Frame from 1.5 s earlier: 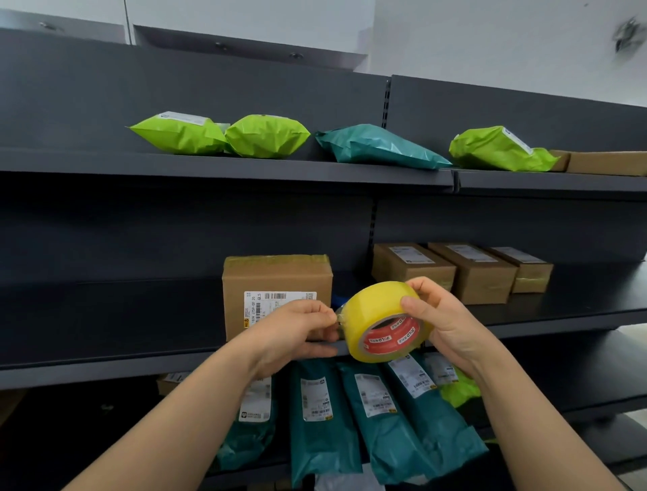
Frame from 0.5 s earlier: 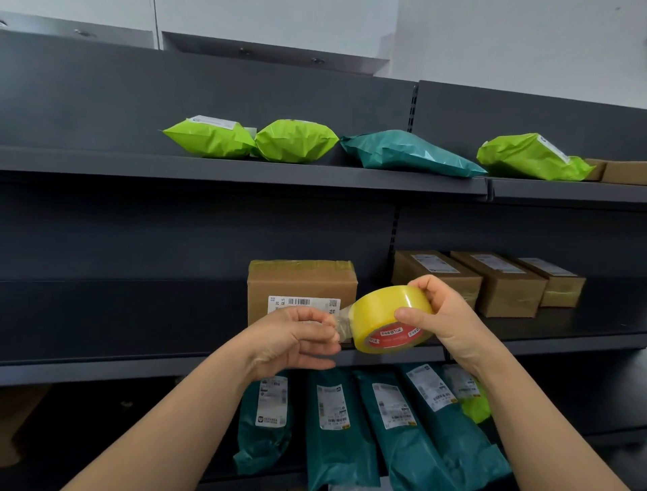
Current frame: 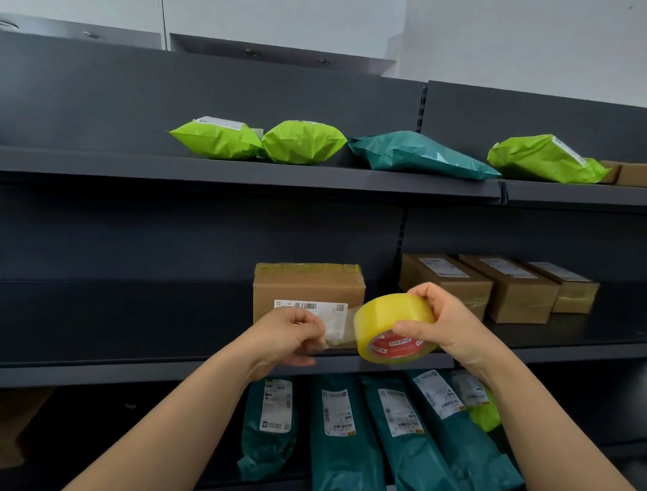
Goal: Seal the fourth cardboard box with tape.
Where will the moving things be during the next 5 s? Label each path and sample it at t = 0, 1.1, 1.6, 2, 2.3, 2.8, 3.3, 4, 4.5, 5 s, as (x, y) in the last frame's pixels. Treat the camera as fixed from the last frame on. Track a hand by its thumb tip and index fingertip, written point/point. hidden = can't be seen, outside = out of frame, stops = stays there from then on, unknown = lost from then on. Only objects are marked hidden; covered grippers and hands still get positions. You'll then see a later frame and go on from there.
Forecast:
yellow tape roll: (395, 328) (275, 229) (256, 232) (255, 234) (246, 229) (253, 230) (282, 228) (373, 248) (386, 266) (387, 283)
left hand: (325, 329)/(326, 331) (250, 264)/(249, 266) (250, 282)/(252, 283) (256, 282)/(263, 287) (252, 273)/(251, 279) (256, 282)/(252, 258) (276, 304)/(266, 262) (276, 304)/(269, 262) stops
right hand: (389, 329)/(399, 301) (295, 218)/(299, 209) (280, 215)/(292, 217) (279, 217)/(292, 215) (280, 217)/(292, 215) (286, 216)/(293, 214) (309, 223)/(319, 223) (366, 256)/(365, 237) (372, 275)/(370, 256) (372, 295)/(369, 274)

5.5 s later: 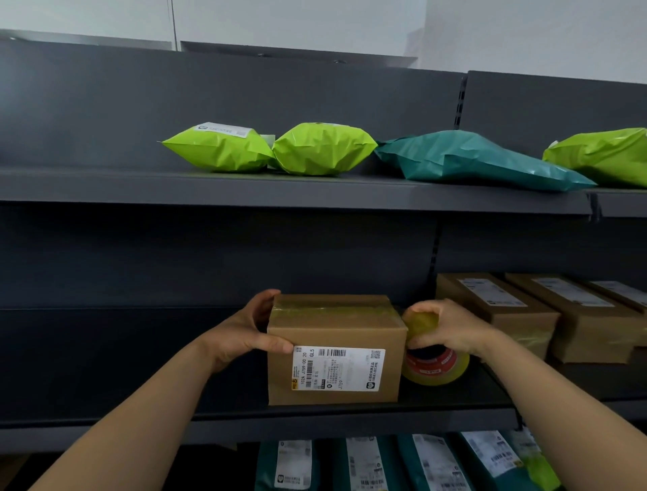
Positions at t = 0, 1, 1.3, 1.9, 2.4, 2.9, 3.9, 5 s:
cardboard box with white label: (336, 350) (336, 354) (335, 353) (335, 353) (335, 353) (335, 353) (346, 343) (307, 337)
yellow tape roll: (435, 348) (440, 378) (440, 378) (440, 378) (440, 378) (440, 378) (480, 321) (428, 283)
left hand: (291, 357)/(286, 294) (295, 364)/(285, 296) (343, 315)/(345, 291) (298, 311)/(298, 291) (304, 318)/(305, 299) (289, 330)/(290, 299) (403, 334)/(378, 255) (323, 306)/(298, 239)
right hand: (408, 347)/(400, 317) (392, 316)/(383, 299) (355, 318)/(348, 296) (354, 314)/(353, 294) (358, 313)/(356, 296) (367, 319)/(364, 298) (441, 302)/(432, 269) (433, 255)/(393, 237)

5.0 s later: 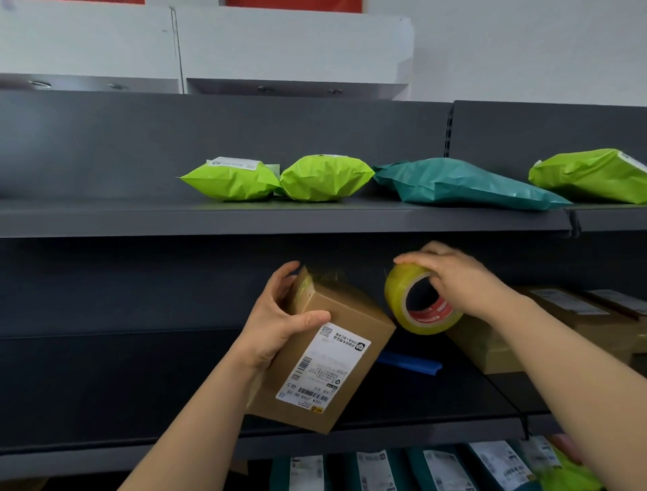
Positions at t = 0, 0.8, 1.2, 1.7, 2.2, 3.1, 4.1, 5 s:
cardboard box with white label: (317, 352) (300, 355) (289, 359) (278, 368) (278, 357) (314, 358) (308, 362) (318, 372)
yellow tape roll: (425, 298) (373, 330) (356, 344) (354, 353) (380, 333) (401, 313) (414, 329) (414, 353)
left hand: (332, 322)/(306, 261) (295, 329)/(273, 272) (274, 324)/(275, 285) (308, 326)/(300, 283) (321, 342)/(319, 277) (296, 335)/(277, 291) (277, 346)/(267, 298) (277, 368)/(267, 317)
right hand: (431, 272)/(393, 256) (391, 311)/(353, 288) (385, 316)/(333, 276) (361, 312)/(318, 275) (374, 318)/(365, 281) (412, 291)/(380, 267) (428, 296)/(378, 280) (413, 331)/(369, 307)

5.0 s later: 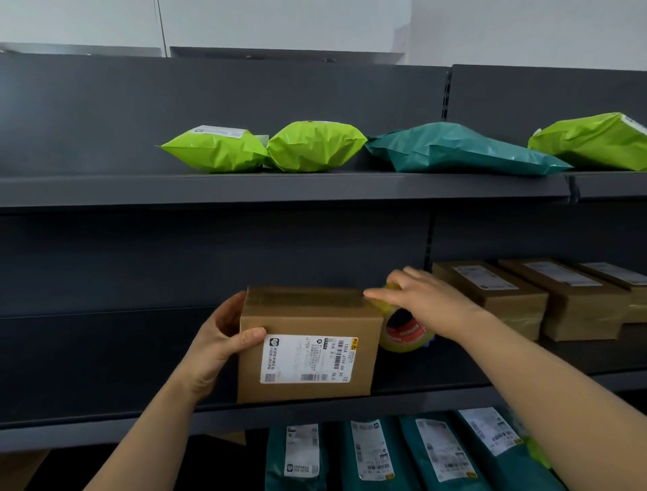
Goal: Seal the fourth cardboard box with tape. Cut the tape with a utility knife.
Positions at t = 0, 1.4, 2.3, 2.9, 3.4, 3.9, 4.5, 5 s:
cardboard box with white label: (309, 344) (328, 345) (330, 345) (265, 335) (227, 343) (218, 353) (256, 344) (283, 322)
yellow tape roll: (404, 320) (394, 322) (412, 290) (373, 315) (336, 315) (319, 313) stops
blue and black utility knife: (398, 338) (398, 338) (398, 338) (398, 338) (398, 338) (398, 338) (398, 338) (384, 332)
left hand: (266, 339)/(257, 291) (354, 334)/(342, 282) (326, 298)/(304, 237) (286, 297)/(265, 243) (212, 253)/(234, 245) (247, 263)/(249, 260) (254, 254)/(268, 261) (250, 257)/(268, 262)
right hand: (407, 304)/(362, 280) (404, 319)/(403, 273) (423, 273)/(408, 246) (382, 297)/(364, 270) (341, 293)/(329, 262) (318, 291)/(315, 259) (378, 285)/(371, 279) (389, 332)/(380, 318)

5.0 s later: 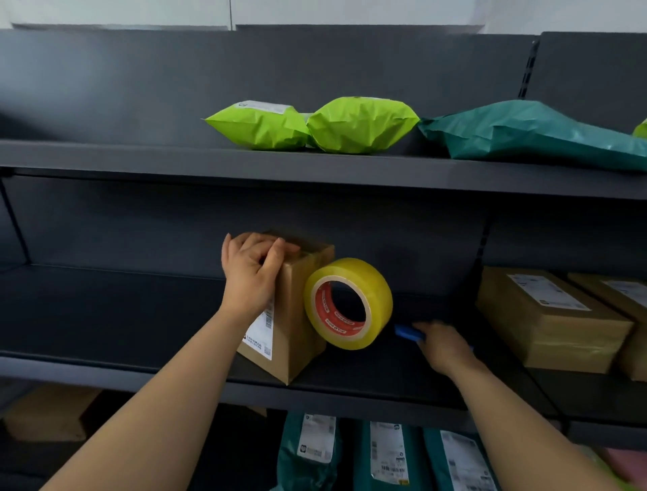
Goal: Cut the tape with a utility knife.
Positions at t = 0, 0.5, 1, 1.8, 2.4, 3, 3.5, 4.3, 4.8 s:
cardboard box with white label: (284, 314) (263, 328) (237, 314) (237, 314) (237, 314) (237, 314) (237, 314) (274, 296) (282, 290)
yellow tape roll: (348, 304) (348, 304) (348, 304) (316, 312) (310, 310) (310, 309) (304, 311) (309, 308) (302, 328)
blue and black utility knife: (414, 335) (407, 285) (385, 291) (388, 266) (347, 254) (347, 257) (351, 242) (338, 258) (333, 253)
left hand: (278, 238)/(297, 245) (292, 253)/(300, 245) (297, 273)/(264, 261) (309, 284)/(305, 293) (302, 283)/(296, 290) (314, 278)/(304, 276) (306, 273)/(297, 269) (312, 262)/(304, 267) (306, 283)/(300, 288)
right hand: (421, 335)/(413, 319) (408, 272)/(394, 278) (352, 280)/(358, 274) (386, 261)/(373, 257) (350, 241)/(349, 251) (355, 243)/(353, 259) (343, 251)/(349, 252) (320, 258)/(319, 248) (317, 259)/(319, 248)

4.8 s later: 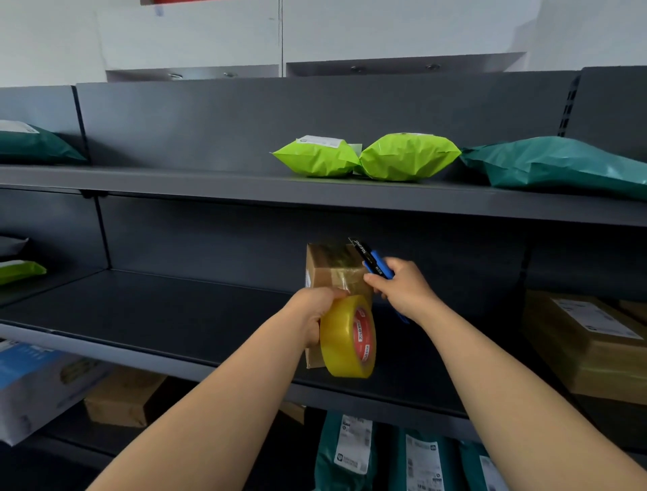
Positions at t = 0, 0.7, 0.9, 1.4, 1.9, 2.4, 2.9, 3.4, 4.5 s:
yellow tape roll: (348, 336) (342, 334) (341, 334) (337, 336) (314, 352) (305, 351) (275, 337) (278, 311) (259, 323)
blue and black utility knife: (380, 269) (383, 269) (378, 274) (372, 265) (381, 268) (369, 269) (393, 298) (410, 348) (431, 361)
left hand: (354, 294)/(347, 299) (357, 292)/(344, 294) (354, 292)/(341, 296) (353, 281)/(337, 289) (327, 298)/(323, 309) (317, 300)/(306, 311) (294, 287)/(250, 264) (297, 331)/(277, 274) (325, 306)/(307, 259)
right hand: (363, 274)/(365, 264) (374, 271)/(391, 269) (372, 277)/(390, 272) (358, 274)/(355, 263) (368, 271)/(366, 263) (357, 273)/(356, 262) (384, 286)/(387, 284) (421, 360)/(426, 352) (346, 285)/(356, 254)

